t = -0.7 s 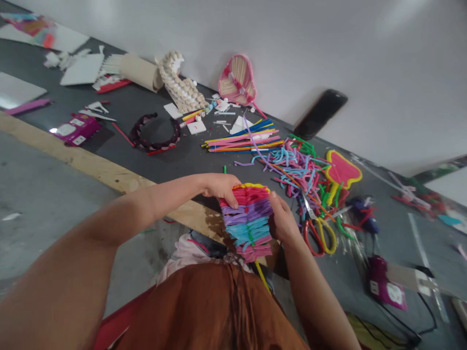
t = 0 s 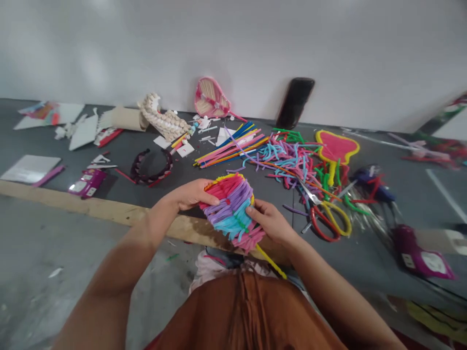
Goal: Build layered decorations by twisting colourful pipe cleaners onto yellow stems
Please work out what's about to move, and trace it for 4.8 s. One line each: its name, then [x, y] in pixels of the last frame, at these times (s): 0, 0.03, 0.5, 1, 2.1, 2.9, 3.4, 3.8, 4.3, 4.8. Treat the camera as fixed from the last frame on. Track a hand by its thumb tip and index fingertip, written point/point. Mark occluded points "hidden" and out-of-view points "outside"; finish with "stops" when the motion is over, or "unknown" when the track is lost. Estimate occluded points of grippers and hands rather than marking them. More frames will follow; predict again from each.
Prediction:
multicoloured layered pipe cleaner decoration with yellow stem: [233, 209] [234, 206] [257, 179] [257, 181] [247, 184] [233, 230] [238, 234] [233, 228] [238, 238] [244, 234]
left hand: [220, 200]/[227, 191] [220, 194]/[226, 186] [254, 197]/[248, 186] [250, 193]/[242, 189] [237, 197]/[232, 190] [232, 209]/[233, 195] [226, 221]/[229, 219] [232, 238]/[241, 207] [229, 228]/[237, 229] [238, 217]/[240, 225]
right hand: [247, 209]/[242, 209] [248, 206]/[243, 207] [270, 188]/[263, 185] [273, 189]/[263, 193] [261, 195]/[257, 191] [248, 232]/[247, 227] [263, 227]/[260, 223] [249, 232]/[246, 234] [246, 243]/[243, 243] [251, 231]/[251, 239]

